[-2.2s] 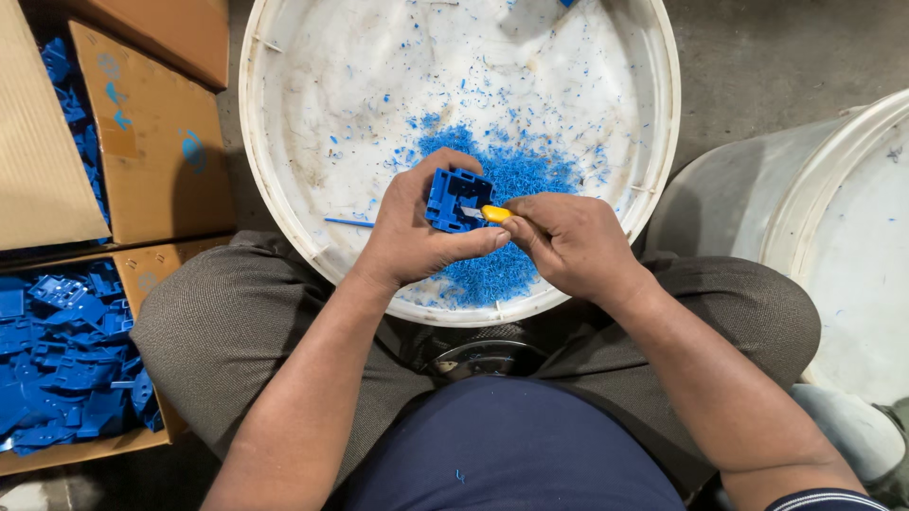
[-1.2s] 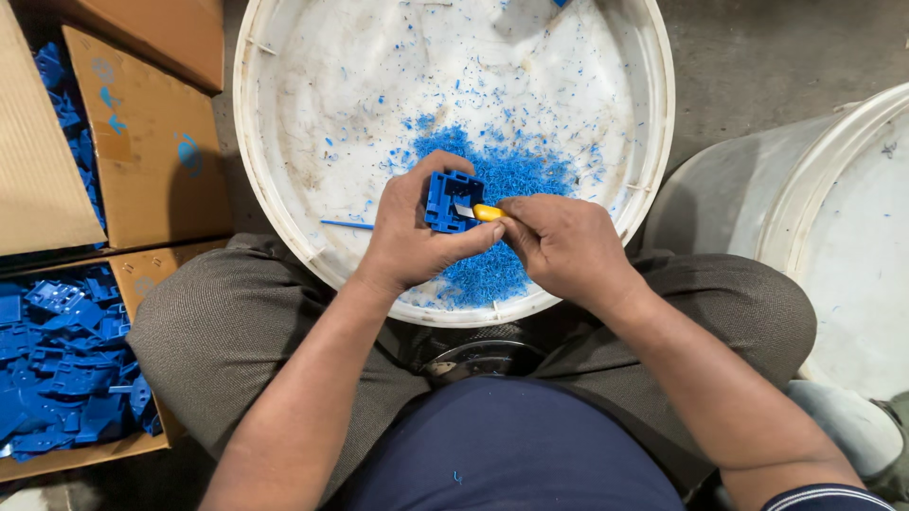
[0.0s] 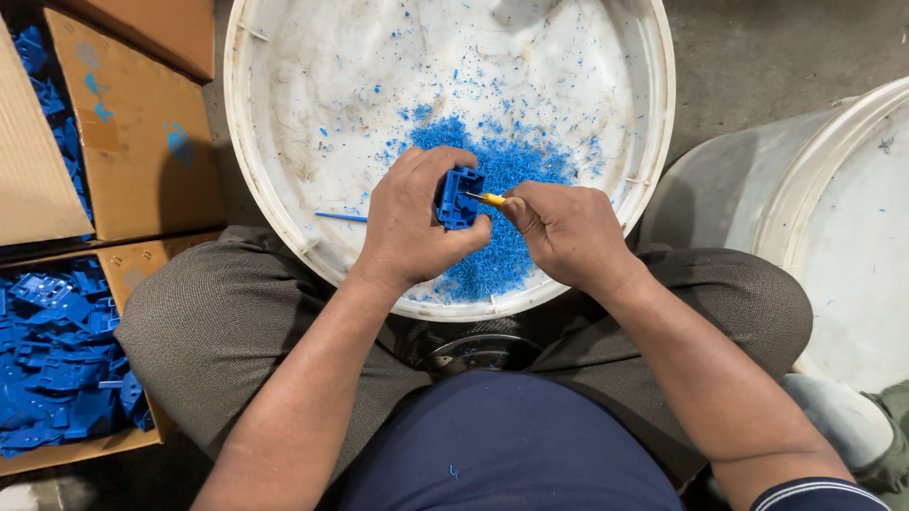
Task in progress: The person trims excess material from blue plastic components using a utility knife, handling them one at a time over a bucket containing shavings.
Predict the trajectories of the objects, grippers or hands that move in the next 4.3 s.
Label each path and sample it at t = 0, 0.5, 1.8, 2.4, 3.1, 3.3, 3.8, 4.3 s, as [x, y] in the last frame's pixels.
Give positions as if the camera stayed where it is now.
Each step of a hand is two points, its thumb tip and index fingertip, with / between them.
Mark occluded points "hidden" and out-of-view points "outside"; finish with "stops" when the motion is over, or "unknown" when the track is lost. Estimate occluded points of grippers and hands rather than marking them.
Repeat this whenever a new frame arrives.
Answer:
left hand: [481, 217]/[471, 166] [482, 227]/[473, 178] [518, 220]/[476, 171] [506, 211]/[471, 169] [516, 218]/[474, 170] [516, 213]/[472, 167] [504, 220]/[474, 165] [504, 220]/[475, 168]
right hand: [502, 201]/[513, 214] [498, 207]/[516, 218] [506, 197]/[508, 211] [497, 210]/[501, 213] [511, 211]/[499, 182] stops

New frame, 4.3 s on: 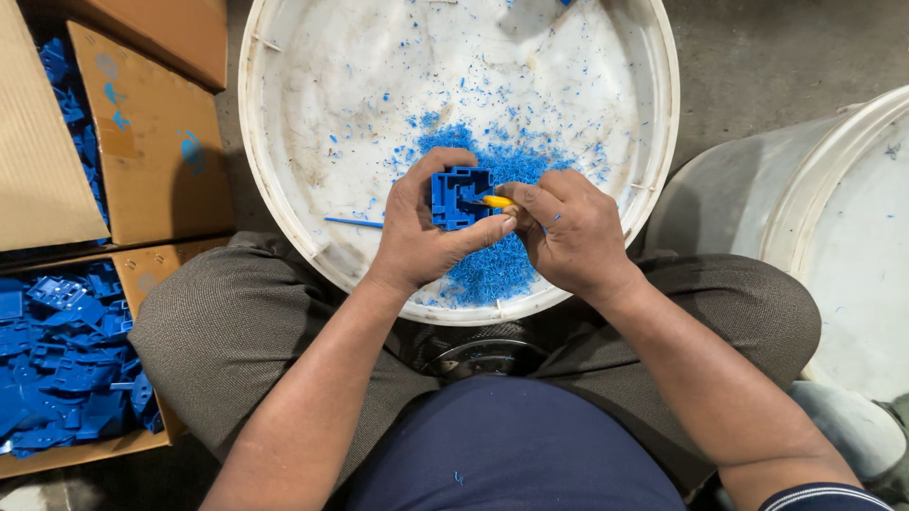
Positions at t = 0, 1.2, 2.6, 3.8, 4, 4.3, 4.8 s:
yellow utility knife: [498, 202] [490, 217] [493, 205] [492, 221] [491, 215] [496, 209] [492, 217]
left hand: [509, 224]/[481, 174] [493, 237]/[485, 182] [511, 221]/[477, 176] [502, 247]/[486, 188] [504, 235]/[483, 182] [509, 231]/[482, 180] [499, 239]/[486, 180]
right hand: [512, 209]/[505, 188] [498, 221]/[501, 228] [508, 223]/[502, 202] [503, 231]/[504, 207] [507, 219]/[503, 202] [503, 213]/[500, 206] [502, 222]/[505, 212]

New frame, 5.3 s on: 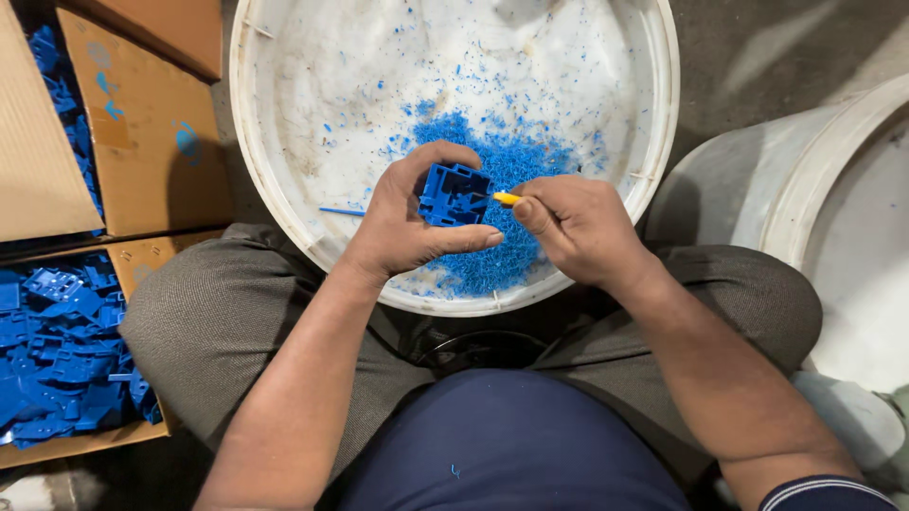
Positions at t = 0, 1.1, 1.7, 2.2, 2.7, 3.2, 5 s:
yellow utility knife: [508, 199] [567, 160] [511, 169] [495, 173] [486, 190] [492, 201] [567, 152]
blue plastic housing: [454, 194] [496, 173] [438, 171] [432, 181] [436, 186] [432, 177] [480, 164]
left hand: [493, 243]/[475, 177] [469, 161]/[466, 128] [448, 150]/[440, 149] [419, 126]/[426, 148] [411, 122]/[424, 157] [408, 128]/[417, 141] [456, 129]/[471, 123]
right hand: [511, 203]/[521, 206] [524, 181]/[529, 156] [481, 205]/[482, 184] [502, 184]/[492, 166] [485, 194]/[491, 188] [500, 209]/[486, 199] [542, 180]/[538, 167]

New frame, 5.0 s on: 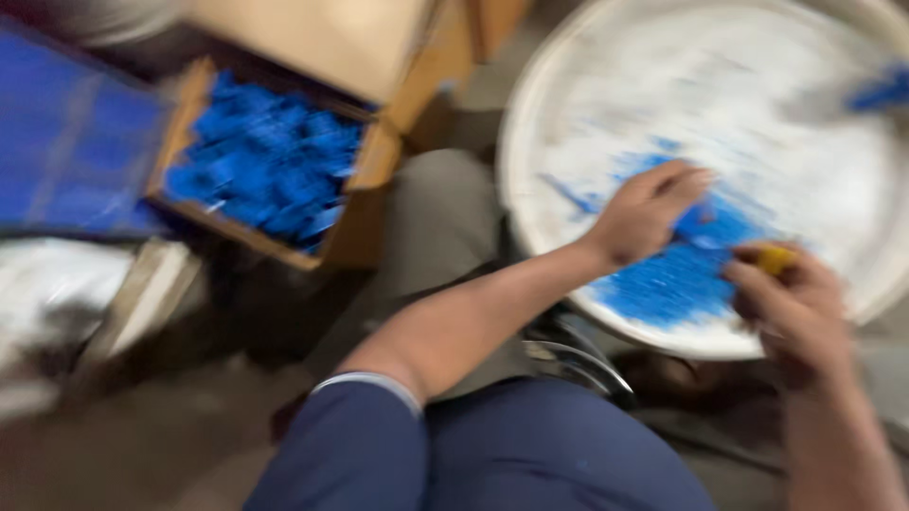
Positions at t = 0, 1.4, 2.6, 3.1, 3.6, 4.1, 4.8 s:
yellow utility knife: [773, 258] outside [721, 257] [679, 248] [675, 250] [671, 257] [653, 273]
blue plastic housing: [883, 91] outside [656, 228] [638, 242] stops
left hand: [696, 183]/[705, 186] [743, 224]/[728, 199] [653, 210]/[679, 212] [663, 194]/[668, 191] [653, 200]/[662, 195] stops
right hand: [731, 269]/[730, 256] outside [689, 254]/[700, 230] [607, 279]/[667, 249] [609, 278]/[667, 254] [607, 277]/[666, 261] [610, 268]/[662, 289]

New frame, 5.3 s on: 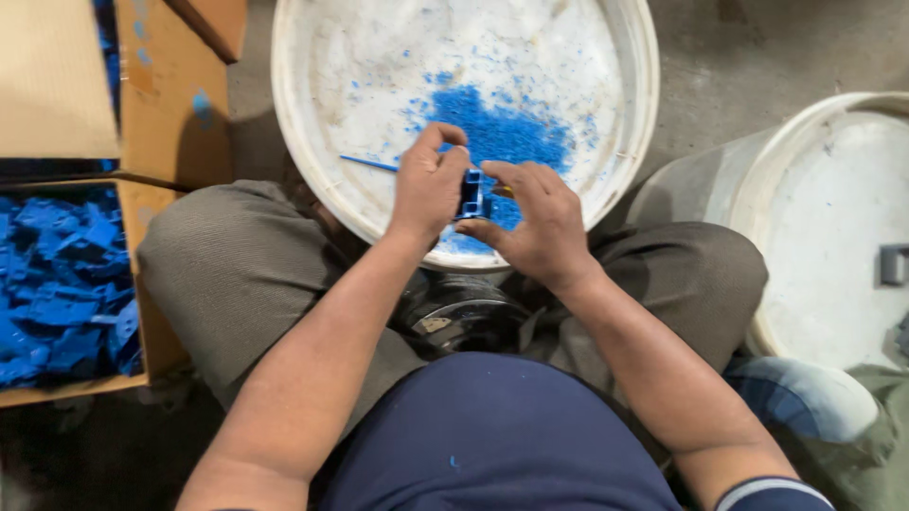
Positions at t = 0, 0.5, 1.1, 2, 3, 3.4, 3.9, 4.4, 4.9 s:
yellow utility knife: [503, 190] [538, 212] [526, 186] [530, 191] stops
blue plastic housing: [470, 194] [517, 183] [488, 190] [501, 195] stops
left hand: [459, 154]/[463, 148] [498, 140]/[496, 146] [491, 158]/[479, 150] [494, 163]/[484, 170] stops
right hand: [459, 233]/[489, 171] [505, 216]/[523, 200] [486, 212]/[513, 181] [483, 227]/[528, 202] [481, 228]/[529, 202] [483, 223]/[528, 200] [483, 220]/[532, 203] stops

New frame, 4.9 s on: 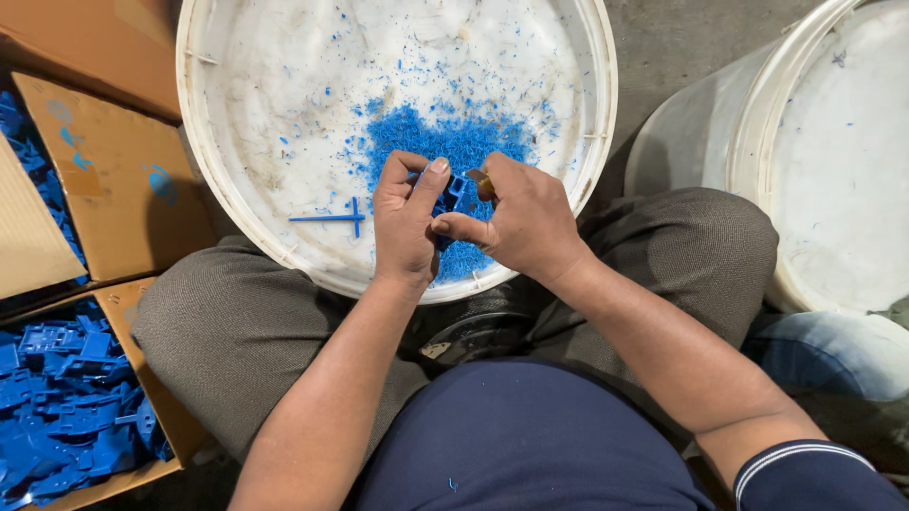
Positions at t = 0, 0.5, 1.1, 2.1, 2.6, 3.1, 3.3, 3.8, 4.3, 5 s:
yellow utility knife: [484, 186] [481, 185] [507, 188] [525, 193] [506, 201] [488, 215] [487, 216] [481, 232] [492, 218] [488, 224]
blue plastic housing: [452, 194] [452, 194] [468, 181] [459, 192] [459, 210] [463, 218] [461, 218] stops
left hand: [439, 164]/[430, 176] [443, 162]/[432, 174] [459, 155]/[446, 172] [427, 137]/[445, 142] [422, 169]/[453, 195] [438, 183]/[448, 214] [438, 181]/[448, 213] [433, 179]/[446, 212] [430, 200]/[433, 198] [442, 218]/[437, 206]
right hand: [436, 236]/[492, 197] [435, 232]/[489, 199] [469, 200]/[497, 204] [525, 204]/[507, 184] [474, 238]/[499, 200] [458, 245]/[491, 217] [458, 244]/[492, 219] [461, 241]/[492, 235] [461, 245]/[486, 221] [455, 244]/[503, 240]

